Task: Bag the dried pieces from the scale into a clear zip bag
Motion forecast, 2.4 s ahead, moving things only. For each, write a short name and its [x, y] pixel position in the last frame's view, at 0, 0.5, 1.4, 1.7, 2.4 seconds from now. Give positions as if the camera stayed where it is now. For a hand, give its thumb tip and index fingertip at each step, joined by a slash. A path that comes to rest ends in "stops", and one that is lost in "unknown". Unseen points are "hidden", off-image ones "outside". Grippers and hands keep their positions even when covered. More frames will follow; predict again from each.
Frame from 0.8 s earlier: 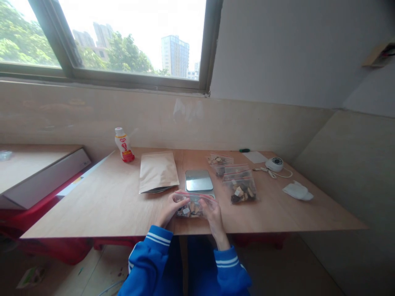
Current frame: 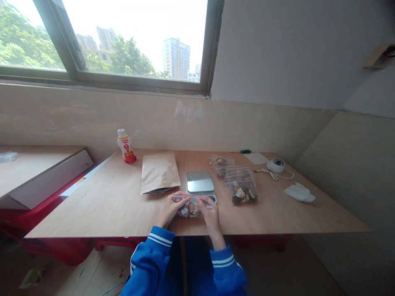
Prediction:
right hand: [198, 198]/[196, 199] [190, 194]/[188, 194] [189, 194]/[188, 193] [189, 194]/[190, 193] [189, 194]/[191, 194]

